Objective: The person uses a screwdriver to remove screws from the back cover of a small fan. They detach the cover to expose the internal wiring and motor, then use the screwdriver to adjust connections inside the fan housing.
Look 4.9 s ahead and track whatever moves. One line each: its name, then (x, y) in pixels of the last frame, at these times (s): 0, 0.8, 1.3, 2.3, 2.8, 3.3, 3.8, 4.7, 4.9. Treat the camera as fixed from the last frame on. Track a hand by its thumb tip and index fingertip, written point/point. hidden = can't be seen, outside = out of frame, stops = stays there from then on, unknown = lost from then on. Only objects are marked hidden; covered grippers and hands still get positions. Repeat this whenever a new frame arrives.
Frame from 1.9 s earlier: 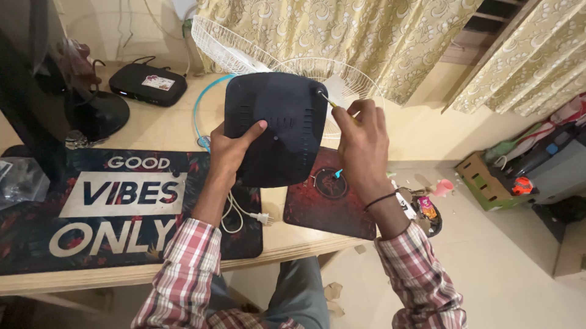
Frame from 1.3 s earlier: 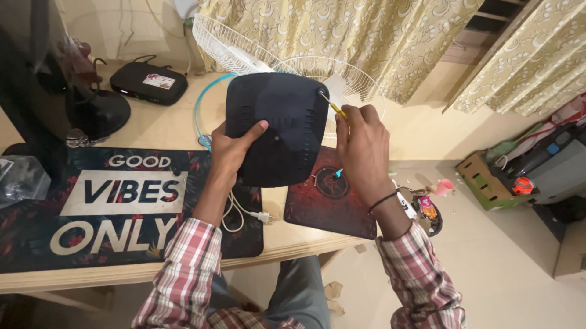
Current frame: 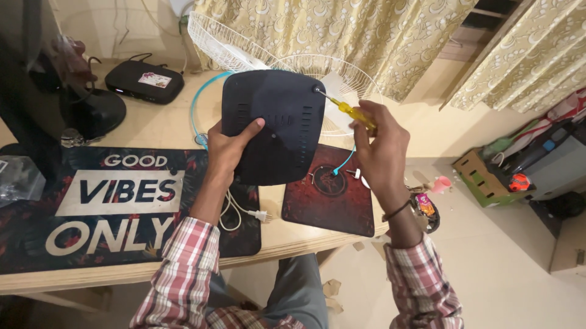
yellow-handled screwdriver: (348, 110) (343, 106) (341, 109) (343, 112) (341, 112) (340, 115) (369, 121) (341, 188) (339, 188)
right hand: (358, 120)/(361, 102) (350, 124)/(341, 109) (349, 123)/(351, 109) (354, 128)/(354, 112) (351, 138)/(343, 120) (345, 140)/(342, 124) (376, 144)/(380, 131) (345, 197)/(349, 193) (351, 166)/(355, 160)

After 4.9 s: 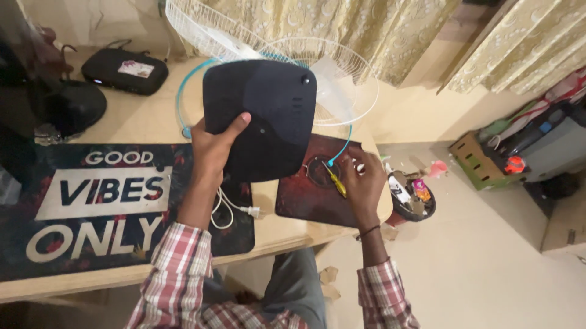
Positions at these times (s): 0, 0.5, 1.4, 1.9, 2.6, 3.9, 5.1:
small blue and white fan with black base: (260, 112) (260, 112) (261, 116) (260, 116) (269, 120) (264, 134) (264, 134)
small black rubber foot: (306, 80) (310, 83) (310, 89) (315, 97) (338, 133) (287, 172) (272, 155)
small silver screw: (307, 80) hidden hidden (316, 97) hidden (288, 171) (271, 154)
left hand: (247, 118)/(239, 109) (248, 119)/(239, 110) (249, 125)/(240, 116) (249, 131)/(240, 118) (257, 136)/(244, 127) (237, 202)/(241, 191) (266, 159)/(271, 151)
right hand: (346, 158)/(351, 151) (300, 83)/(311, 70) (306, 94)/(314, 87) (311, 103)/(316, 97) (337, 134)/(341, 133) (286, 177)/(292, 172) (274, 166)/(271, 154)

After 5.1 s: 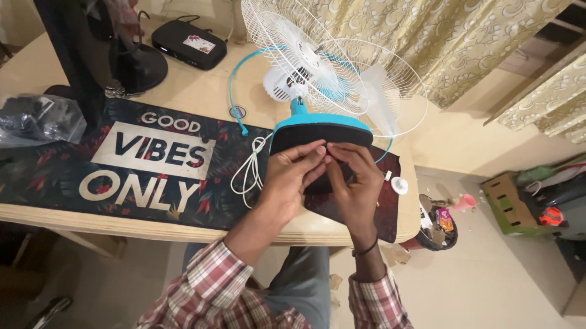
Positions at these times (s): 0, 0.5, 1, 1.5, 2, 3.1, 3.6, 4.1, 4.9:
small blue and white fan with black base: (318, 123) (318, 123) (318, 123) (318, 123) (318, 123) (318, 123) (317, 136) (318, 131) (319, 80)
small black rubber foot: (328, 148) (334, 147) (337, 155) (229, 172) (195, 149) hidden hidden hidden hidden
small silver screw: (327, 147) (330, 148) (291, 146) (173, 153) (170, 128) hidden hidden hidden hidden
left hand: (319, 151)/(324, 145) (326, 149)/(331, 142) (287, 151)/(285, 141) (176, 161)/(166, 148) (172, 139)/(169, 122) (184, 135)/(181, 129) (296, 170)/(277, 135) (300, 171)/(288, 148) (295, 95)/(294, 91)
right hand: (330, 159)/(330, 146) (336, 155)/(338, 147) (339, 159)/(344, 144) (229, 178)/(231, 169) (196, 150)/(197, 142) (225, 189)/(223, 178) (353, 202)/(348, 196) (346, 206)/(339, 203) (345, 207)/(341, 201)

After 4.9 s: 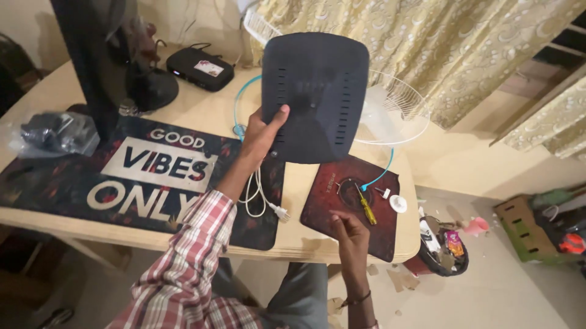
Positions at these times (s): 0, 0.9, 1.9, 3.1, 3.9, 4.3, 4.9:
small blue and white fan with black base: (311, 96) (295, 89) (307, 78) (309, 78) (313, 81) stops
yellow-handled screwdriver: (365, 206) (359, 205) (329, 158) (303, 162) (300, 163) (299, 156) (297, 161)
small silver screw: (274, 154) (267, 150) (276, 138) (276, 137) (277, 139) stops
left hand: (286, 108)/(287, 105) (268, 102)/(277, 106) (281, 96)/(287, 93) (284, 93)/(289, 97) (287, 97)/(292, 98) stops
right hand: (335, 218)/(332, 212) (362, 216)/(368, 210) (333, 174)/(335, 156) (306, 170)/(311, 161) (304, 167)/(311, 164) (304, 161)/(312, 164) (294, 170)/(304, 162)

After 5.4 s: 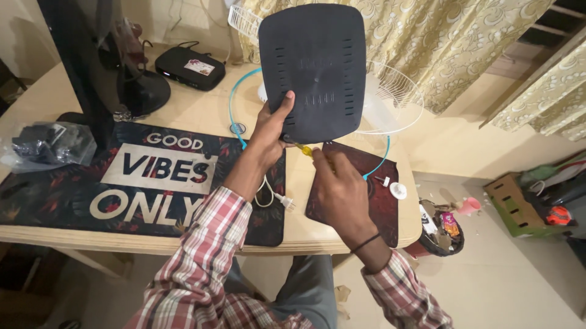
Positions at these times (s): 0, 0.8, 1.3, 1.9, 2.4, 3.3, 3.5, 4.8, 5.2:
small blue and white fan with black base: (310, 75) (312, 76) (313, 79) (319, 83) (316, 81) (326, 87) (325, 85) stops
yellow-handled screwdriver: (308, 152) (313, 162) (310, 165) (311, 162) (309, 161) (321, 158) (324, 162) (321, 158) (325, 156)
small silver screw: (287, 136) (289, 139) (292, 141) (296, 145) (295, 143) (299, 146) stops
left hand: (291, 93)/(295, 92) (292, 95)/(295, 92) (293, 97)/(295, 95) (299, 103)/(300, 99) (298, 102)/(299, 98) (306, 105)/(305, 104) (305, 103)/(304, 100) stops
right hand: (322, 171)/(315, 150) (319, 171)/(319, 162) (310, 175)/(317, 164) (309, 167)/(319, 173) (306, 170)/(316, 174) (333, 178)/(324, 153) (330, 173)/(328, 156) (323, 163)/(326, 162) (334, 171)/(324, 147)

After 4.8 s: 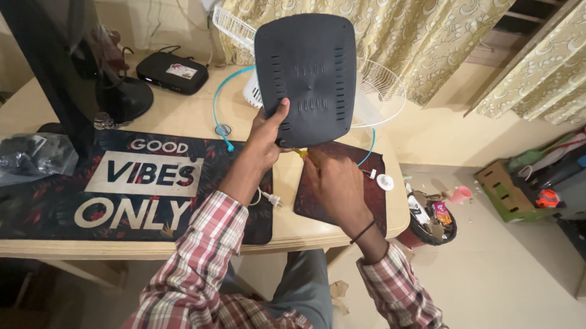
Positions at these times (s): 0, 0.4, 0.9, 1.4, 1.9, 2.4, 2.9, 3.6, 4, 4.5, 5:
yellow-handled screwdriver: (304, 154) (308, 153) (308, 161) (304, 156) (296, 152) (306, 159) (307, 161) (306, 158) (306, 157) (301, 157) (292, 163)
right hand: (306, 159)/(309, 158) (318, 167)/(306, 144) (306, 169)/(307, 151) (305, 159)/(311, 157) (306, 166)/(303, 149) (309, 175)/(295, 153) (307, 166)/(303, 151) (310, 162)/(294, 146) (313, 162)/(304, 142) (307, 165)/(306, 157) (296, 190)/(295, 180)

